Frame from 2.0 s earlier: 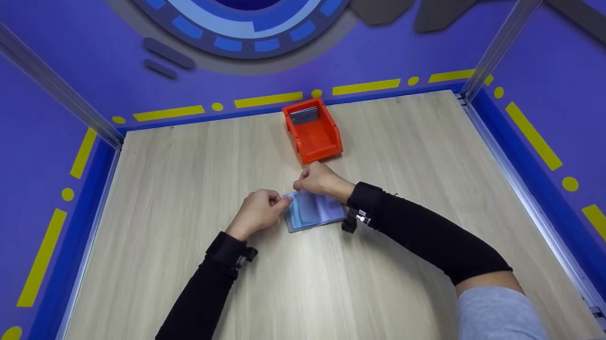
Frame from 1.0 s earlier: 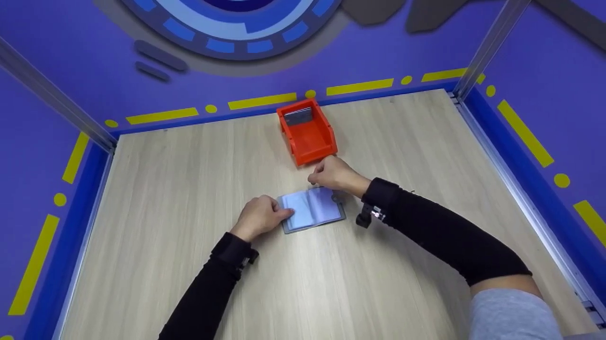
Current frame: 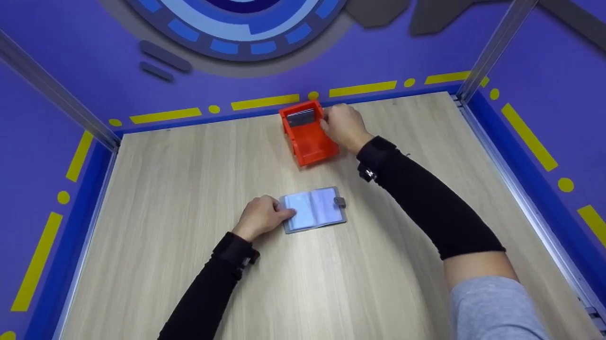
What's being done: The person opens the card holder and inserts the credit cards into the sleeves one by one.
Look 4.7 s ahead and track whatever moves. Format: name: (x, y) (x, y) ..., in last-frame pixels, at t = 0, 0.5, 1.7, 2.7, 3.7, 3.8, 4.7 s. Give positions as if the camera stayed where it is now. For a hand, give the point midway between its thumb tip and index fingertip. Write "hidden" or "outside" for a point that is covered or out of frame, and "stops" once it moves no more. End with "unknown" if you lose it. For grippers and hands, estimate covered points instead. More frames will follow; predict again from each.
right hand: (326, 127) (319, 119) (317, 113) (317, 113) (315, 105) stops

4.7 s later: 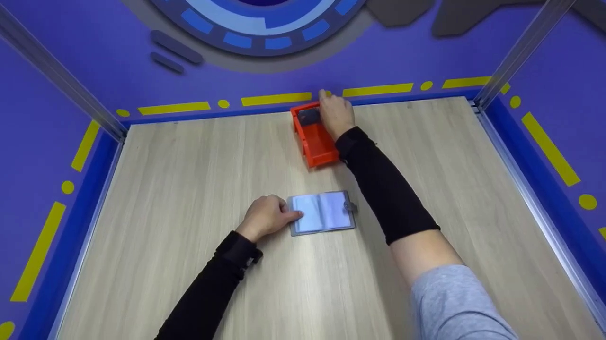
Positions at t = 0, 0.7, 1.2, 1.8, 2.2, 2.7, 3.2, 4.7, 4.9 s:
teal credit card: (312, 116) (312, 115) (310, 116) (319, 112) (326, 140) (328, 186) (331, 203) stops
right hand: (325, 105) (327, 106) (323, 114) (335, 118) (343, 149) (348, 195) (352, 209) stops

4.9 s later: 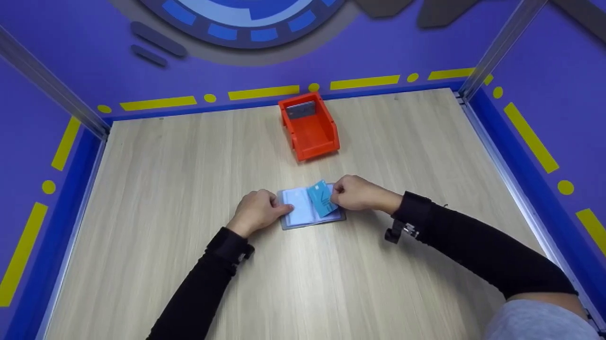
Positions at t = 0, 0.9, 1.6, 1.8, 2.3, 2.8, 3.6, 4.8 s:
teal credit card: (322, 198) (321, 199) (321, 199) (319, 199) (317, 200) (314, 200) (311, 202) (304, 205)
right hand: (342, 205) (341, 206) (340, 205) (340, 204) (337, 206) (334, 208) (331, 211) (322, 209)

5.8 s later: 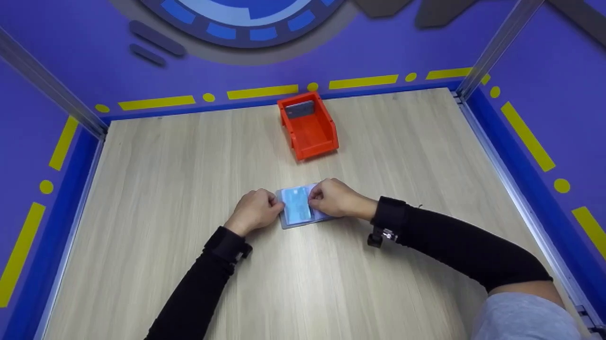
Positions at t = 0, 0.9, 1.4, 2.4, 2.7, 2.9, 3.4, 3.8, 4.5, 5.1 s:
right hand: (315, 208) (332, 190) (333, 190) (332, 187) (333, 187) (332, 187) (325, 186) (318, 185) (304, 187) (305, 185)

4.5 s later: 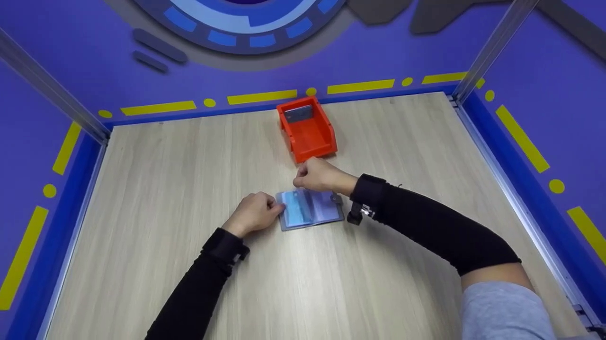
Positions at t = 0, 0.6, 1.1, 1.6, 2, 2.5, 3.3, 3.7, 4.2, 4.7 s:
right hand: (303, 189) (304, 187) (313, 163) (317, 134) (316, 125) (314, 115) stops

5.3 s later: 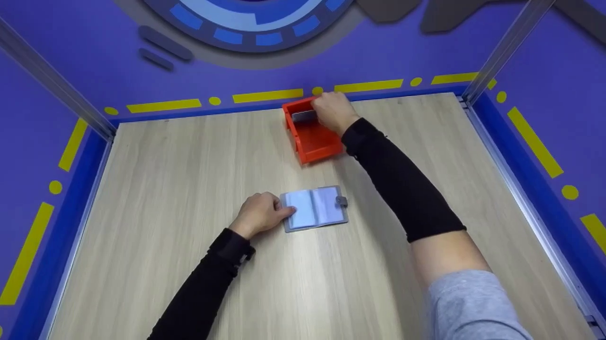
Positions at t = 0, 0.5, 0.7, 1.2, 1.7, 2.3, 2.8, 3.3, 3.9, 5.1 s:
teal credit card: (305, 116) (310, 117) (312, 107) (316, 122) (322, 154) (325, 188) (325, 195) (325, 198) (324, 199) (315, 205)
right hand: (324, 114) (328, 118) (330, 117) (336, 135) (342, 166) (344, 194) (345, 201) (345, 202) (345, 205) (335, 217)

